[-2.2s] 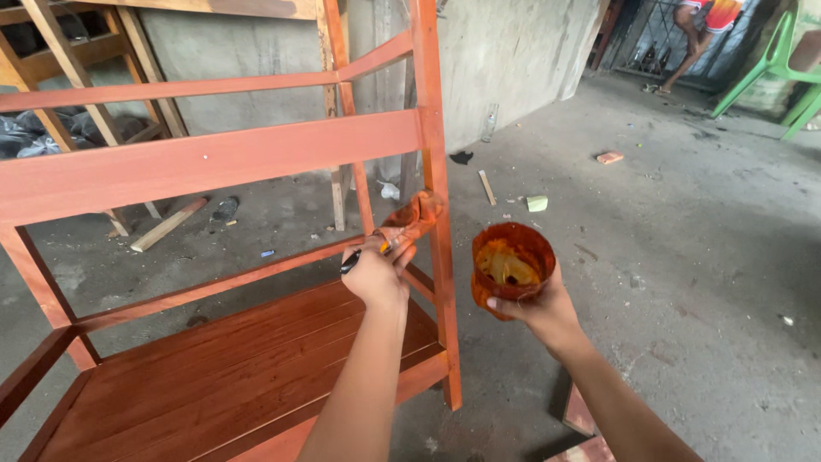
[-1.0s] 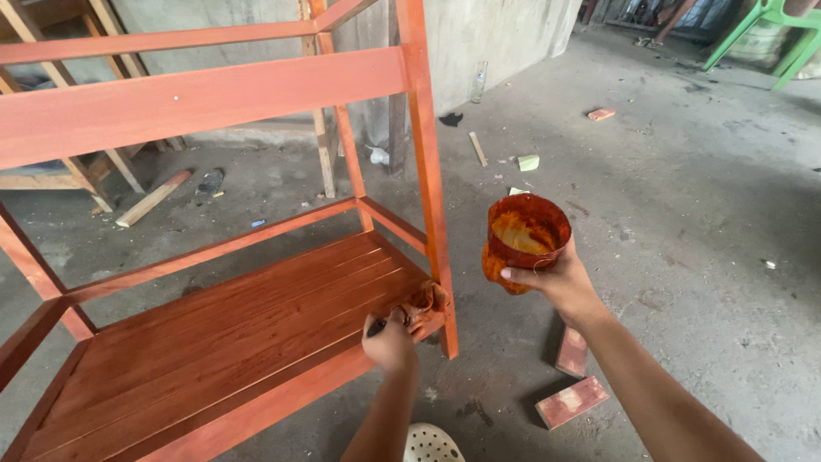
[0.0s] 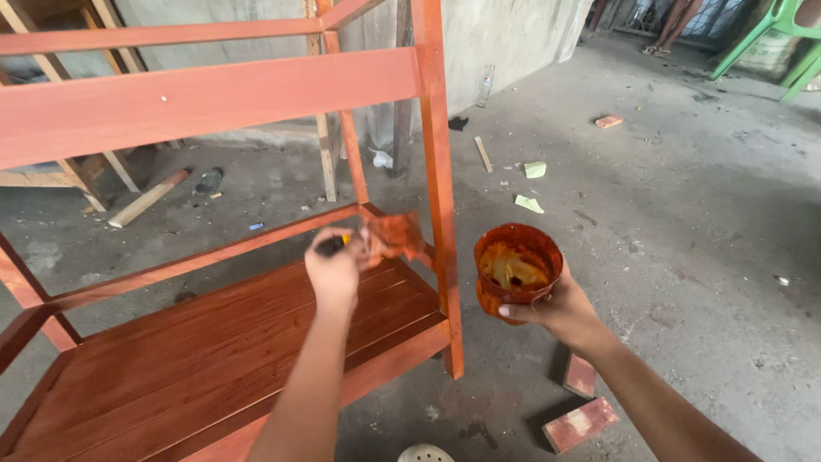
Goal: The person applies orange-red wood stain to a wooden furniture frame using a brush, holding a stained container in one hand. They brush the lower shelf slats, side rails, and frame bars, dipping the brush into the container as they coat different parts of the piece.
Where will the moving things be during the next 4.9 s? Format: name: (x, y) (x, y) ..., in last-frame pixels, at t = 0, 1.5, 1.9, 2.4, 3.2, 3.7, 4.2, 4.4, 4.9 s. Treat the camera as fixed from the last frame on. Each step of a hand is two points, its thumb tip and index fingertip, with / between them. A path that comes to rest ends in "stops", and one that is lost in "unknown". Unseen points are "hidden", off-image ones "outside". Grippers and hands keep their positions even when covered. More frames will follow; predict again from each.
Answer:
cloth-wrapped brush with black and yellow handle: (368, 240) (402, 317) (428, 307) (368, 252) (363, 246) (220, 302) (171, 296) (180, 302) (142, 351)
orange-stained plastic container: (517, 269) (506, 257) (505, 262) (454, 304) (429, 298) (379, 265) (265, 286) (238, 302) (194, 340)
left hand: (361, 237)/(357, 236) (399, 326)/(394, 323) (432, 319)/(428, 320) (370, 255)/(365, 258) (363, 251)/(354, 252) (191, 311)/(186, 310) (154, 303)/(146, 291) (179, 314)/(175, 312) (143, 368)/(160, 356)
right hand: (502, 312)/(527, 251) (489, 300)/(517, 244) (491, 305)/(509, 254) (447, 358)/(459, 280) (415, 341)/(440, 276) (367, 305)/(394, 243) (256, 334)/(273, 259) (219, 349)/(239, 270) (161, 421)/(205, 290)

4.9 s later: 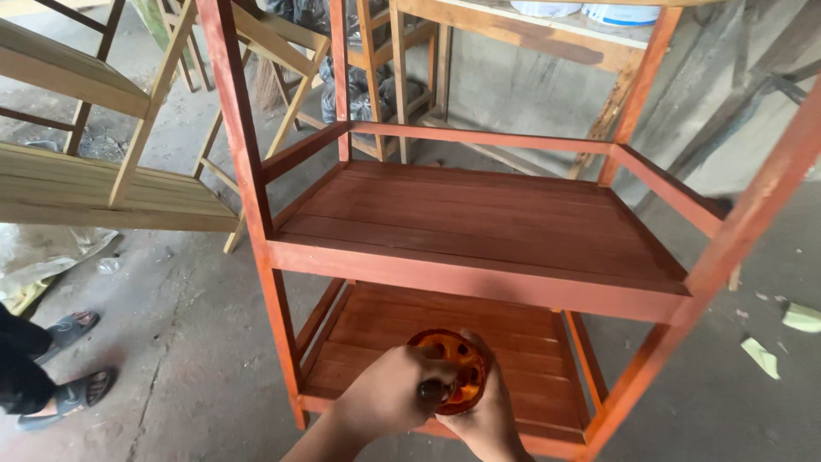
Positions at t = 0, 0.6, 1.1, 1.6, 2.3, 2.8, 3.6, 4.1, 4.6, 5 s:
cloth-wrapped brush with black and yellow handle: (440, 385) (451, 391) (483, 417) (454, 271) (471, 197) (515, 201) (592, 194) (571, 183) (452, 170) (374, 162)
orange-stained plastic container: (450, 368) (499, 391) (558, 404) (534, 268) (533, 224) (589, 228) (645, 245) (636, 241) (559, 214) (520, 206)
left hand: (438, 395)/(447, 394) (437, 387)/(429, 373) (465, 399)/(480, 395) (426, 271)/(438, 266) (443, 203)/(462, 200) (480, 208)/(497, 183) (579, 213)/(574, 195) (563, 201)/(558, 179) (441, 193)/(439, 172) (369, 189)/(363, 166)
right hand: (423, 406)/(464, 337) (465, 425)/(512, 361) (569, 381)/(565, 372) (513, 301)/(548, 246) (504, 246)/(536, 207) (558, 246)/(601, 210) (606, 258)/(669, 239) (600, 255)/(647, 233) (532, 234)/(572, 208) (495, 230)/(533, 197)

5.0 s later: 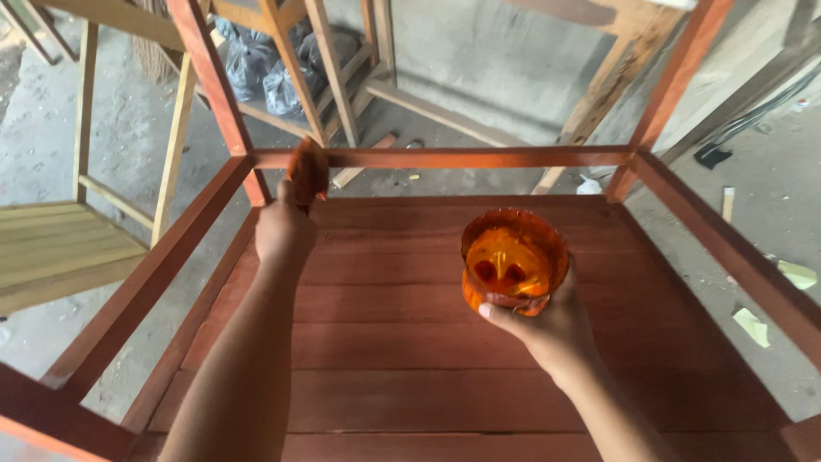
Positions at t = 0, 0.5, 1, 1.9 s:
cloth-wrapped brush with black and yellow handle: (303, 181) (253, 186) (274, 200) (521, 184)
orange-stained plastic container: (513, 263) (521, 245) (539, 243) (692, 293)
left hand: (302, 221)/(289, 188) (266, 218)/(247, 194) (291, 231)/(286, 215) (550, 222)/(526, 198)
right hand: (483, 307)/(528, 244) (489, 284)/(534, 228) (506, 283)/(545, 225) (643, 324)/(711, 273)

